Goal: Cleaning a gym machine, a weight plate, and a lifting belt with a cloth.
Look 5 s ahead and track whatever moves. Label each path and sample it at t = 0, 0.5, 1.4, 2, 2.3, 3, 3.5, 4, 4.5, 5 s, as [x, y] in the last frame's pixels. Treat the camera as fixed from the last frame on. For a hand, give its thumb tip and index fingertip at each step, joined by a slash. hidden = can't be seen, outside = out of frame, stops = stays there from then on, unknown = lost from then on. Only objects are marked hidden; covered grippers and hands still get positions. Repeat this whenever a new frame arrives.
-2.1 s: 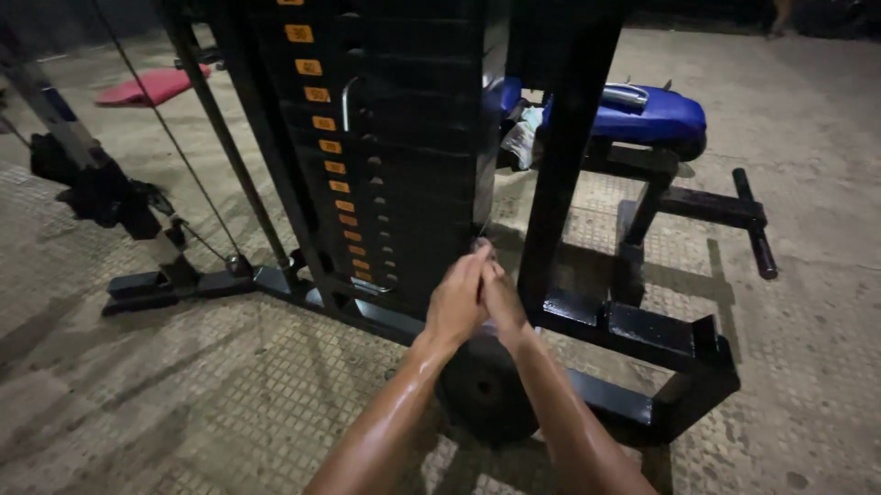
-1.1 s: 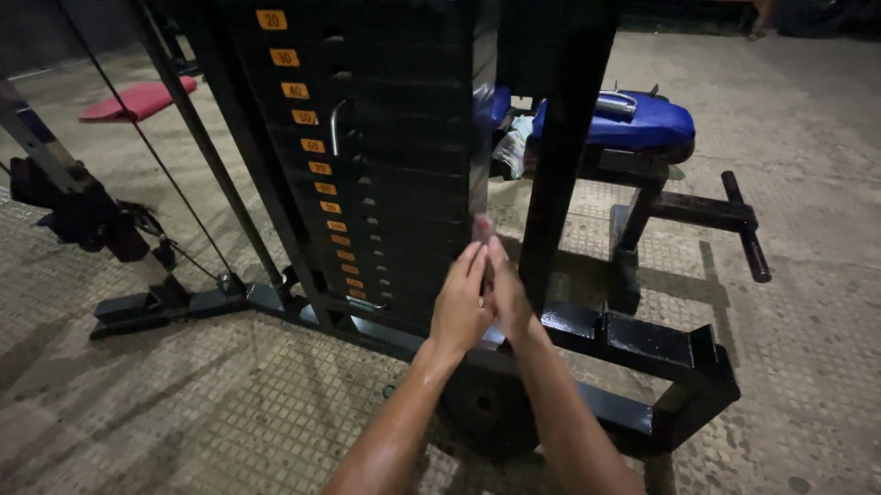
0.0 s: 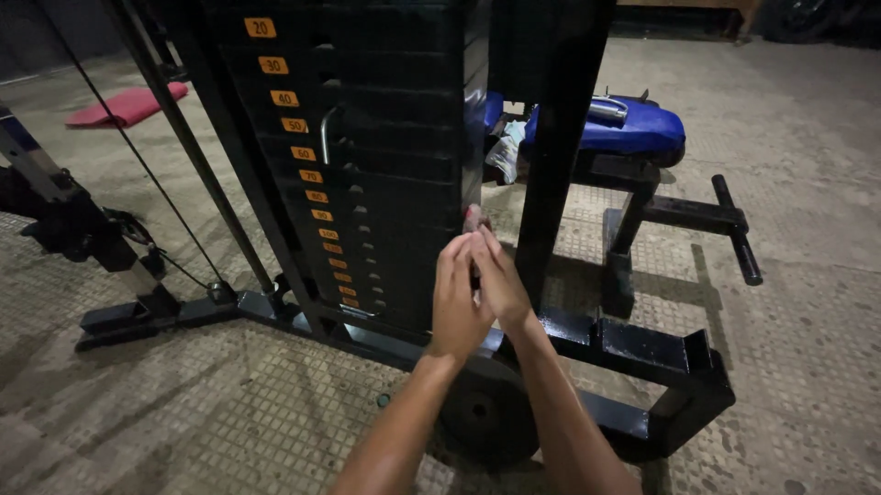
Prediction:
small grey-pink cloth: [474, 220] [480, 227] [489, 209] [479, 224] [469, 218] [469, 198] [470, 203] [480, 223] [488, 163] [485, 157]
left hand: [490, 277]/[472, 233] [492, 286]/[484, 241] [495, 286]/[489, 233] [486, 271]/[478, 240] [475, 266]/[467, 242] [480, 259]/[468, 215] [476, 227]/[470, 185] [493, 263]/[489, 249] [481, 216]/[480, 177] [498, 222]/[475, 170]
right hand: [482, 241]/[471, 225] [489, 246]/[476, 219] [497, 221]/[481, 206] [470, 235]/[459, 244] [461, 232]/[468, 203] [456, 230]/[472, 185] [480, 226]/[474, 204] [489, 222]/[470, 232] [492, 190]/[479, 163] [496, 176]/[485, 159]

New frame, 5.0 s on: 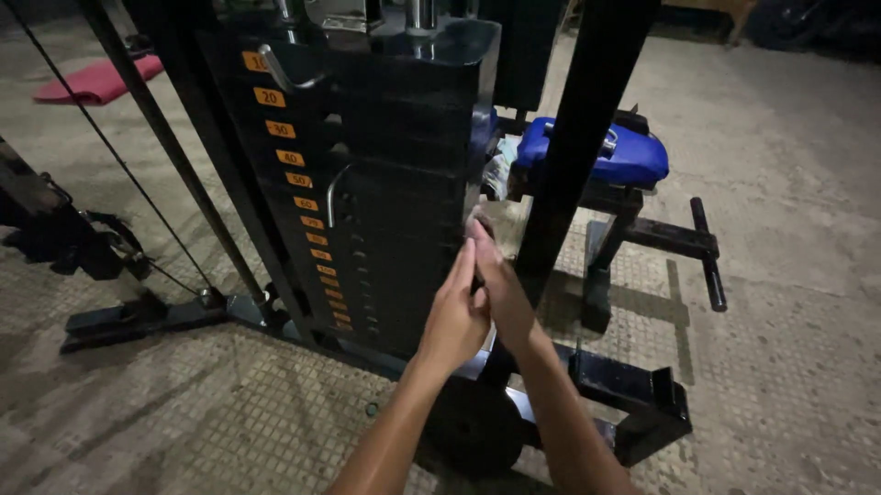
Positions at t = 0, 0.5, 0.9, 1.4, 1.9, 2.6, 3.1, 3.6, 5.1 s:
small grey-pink cloth: [476, 224] [487, 221] [470, 216] [474, 213] [480, 201] [482, 214] [484, 168] [475, 170] [498, 120]
left hand: [485, 288]/[466, 237] [474, 291]/[466, 247] [476, 297]/[466, 234] [484, 277]/[471, 223] [467, 241]/[463, 173] [491, 232]/[486, 161] [485, 233]/[468, 158] [483, 224]/[461, 150] [483, 214]/[474, 131]
right hand: [486, 247]/[476, 222] [496, 228]/[482, 198] [496, 247]/[478, 206] [496, 221]/[468, 212] [492, 212]/[467, 186] [506, 216]/[479, 187] [493, 177]/[491, 144] [480, 194]/[475, 155] [479, 142]/[484, 104]

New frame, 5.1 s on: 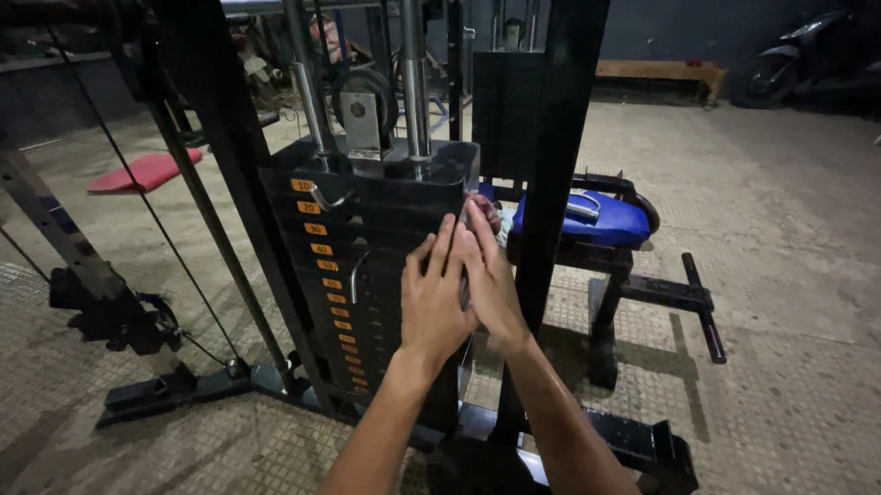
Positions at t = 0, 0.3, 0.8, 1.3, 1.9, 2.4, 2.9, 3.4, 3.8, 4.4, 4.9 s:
small grey-pink cloth: [480, 214] [475, 233] [477, 222] [480, 218] [475, 227] [478, 218] [481, 220] [482, 218] [478, 234] [479, 238] [482, 215]
right hand: [466, 233]/[470, 202] [466, 239]/[468, 219] [470, 232]/[473, 208] [468, 234]/[474, 204] [467, 237]/[467, 213] [471, 227]/[471, 207] [469, 225]/[476, 202] [469, 229]/[472, 200] [482, 227]/[462, 220] [485, 217]/[470, 207] [481, 201]/[484, 180]

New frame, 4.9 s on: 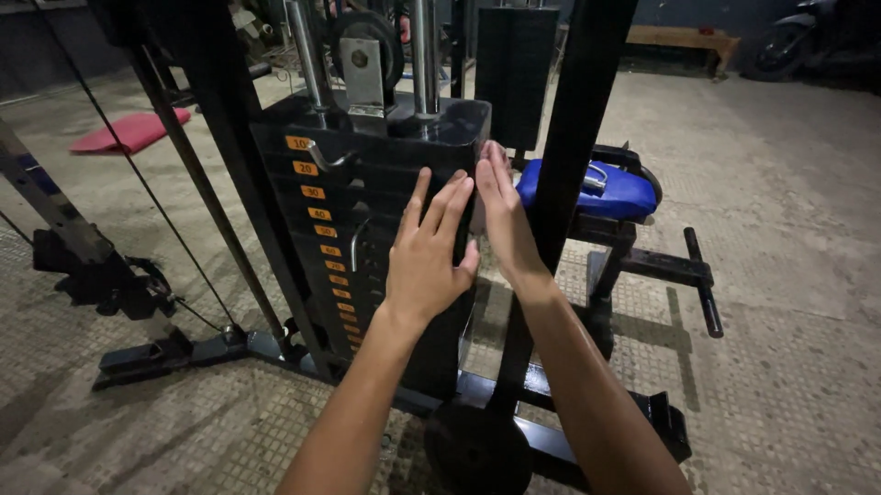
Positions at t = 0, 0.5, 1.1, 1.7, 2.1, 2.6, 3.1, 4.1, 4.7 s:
small grey-pink cloth: [486, 179] [480, 190] [479, 221] [468, 302] [467, 350] [483, 416] [486, 434] [469, 434] [520, 450]
round black weight plate: [478, 450] [478, 450] [478, 450] [478, 450] [478, 450] [478, 450] [478, 450] [470, 463] [496, 462]
left hand: [469, 243]/[467, 178] [470, 242]/[466, 179] [478, 259]/[464, 198] [467, 347]/[467, 320] [453, 362]/[458, 340] [472, 380]/[482, 366] [477, 419]/[474, 396] [459, 439]/[446, 411] [497, 450]/[487, 424]
right hand: [487, 163]/[489, 141] [477, 178]/[486, 152] [476, 202]/[475, 166] [464, 318]/[468, 278] [494, 363]/[503, 326] [500, 411]/[499, 388] [503, 424]/[508, 413] [473, 457]/[480, 430] [527, 474]/[540, 447]

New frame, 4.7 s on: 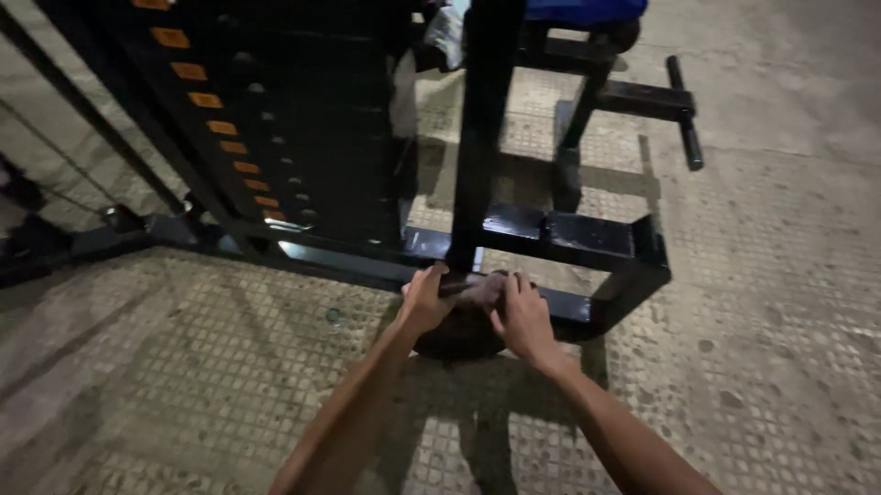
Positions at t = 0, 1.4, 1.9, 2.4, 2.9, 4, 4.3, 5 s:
small grey-pink cloth: [486, 289] [651, 373] [680, 379] [666, 367] [664, 357] [656, 354] [640, 340] [640, 337]
round black weight plate: [461, 316] [610, 371] [620, 374] [616, 367] [622, 363] [628, 360] stops
left hand: [460, 294]/[448, 270] [624, 353]/[639, 324] [591, 346]/[592, 318] [590, 331]/[593, 308] [594, 328]/[604, 292] [594, 346]/[627, 307] [587, 346]/[619, 301] [584, 352]/[613, 304]
right hand: [494, 312]/[507, 283] [654, 375]/[650, 339] [677, 379]/[676, 351] [683, 380]/[672, 340] [681, 371]/[684, 336] [661, 374]/[673, 350] [616, 357]/[623, 336] [617, 362]/[636, 329]

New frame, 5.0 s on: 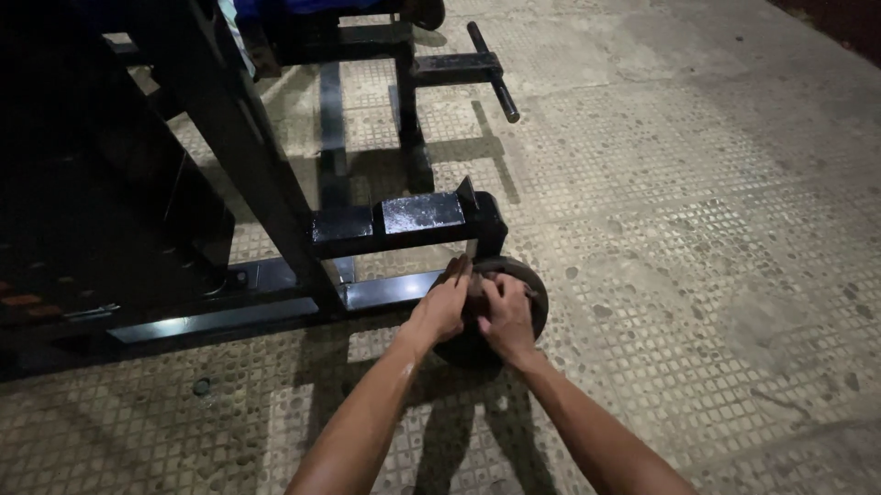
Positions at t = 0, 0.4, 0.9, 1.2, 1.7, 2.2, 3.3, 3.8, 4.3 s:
small grey-pink cloth: [490, 286] [501, 277] [504, 275] [496, 298] [476, 276] [498, 325] [484, 321] [524, 288] [470, 298]
left hand: [455, 317]/[466, 263] [461, 315]/[468, 262] [451, 311]/[461, 263] [445, 319]/[454, 267] [440, 321]/[453, 275] [436, 323]/[445, 276] [448, 327]/[463, 289] [441, 313]/[460, 264] [436, 302]/[440, 266]
right hand: [479, 316]/[483, 281] [511, 295]/[521, 270] [510, 290]/[517, 264] [477, 325]/[463, 301] [487, 285]/[490, 266] [479, 349]/[464, 332] [462, 353]/[463, 342] [530, 299]/[546, 284] [447, 317]/[443, 298]

